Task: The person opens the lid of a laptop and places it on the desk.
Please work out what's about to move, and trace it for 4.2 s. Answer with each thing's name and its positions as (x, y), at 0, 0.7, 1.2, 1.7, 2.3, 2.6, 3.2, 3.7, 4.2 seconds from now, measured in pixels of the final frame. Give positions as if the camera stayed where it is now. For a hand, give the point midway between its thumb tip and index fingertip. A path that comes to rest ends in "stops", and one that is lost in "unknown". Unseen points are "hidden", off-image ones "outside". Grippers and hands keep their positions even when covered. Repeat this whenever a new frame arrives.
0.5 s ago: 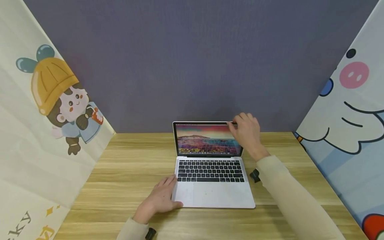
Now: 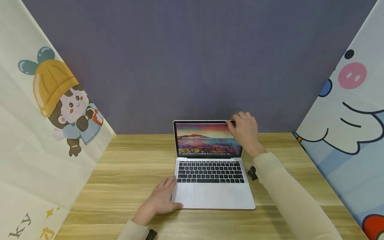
right hand: (231, 121) (230, 118) (229, 118) (228, 116) (227, 117) (228, 118) (229, 119) (230, 123) (231, 130)

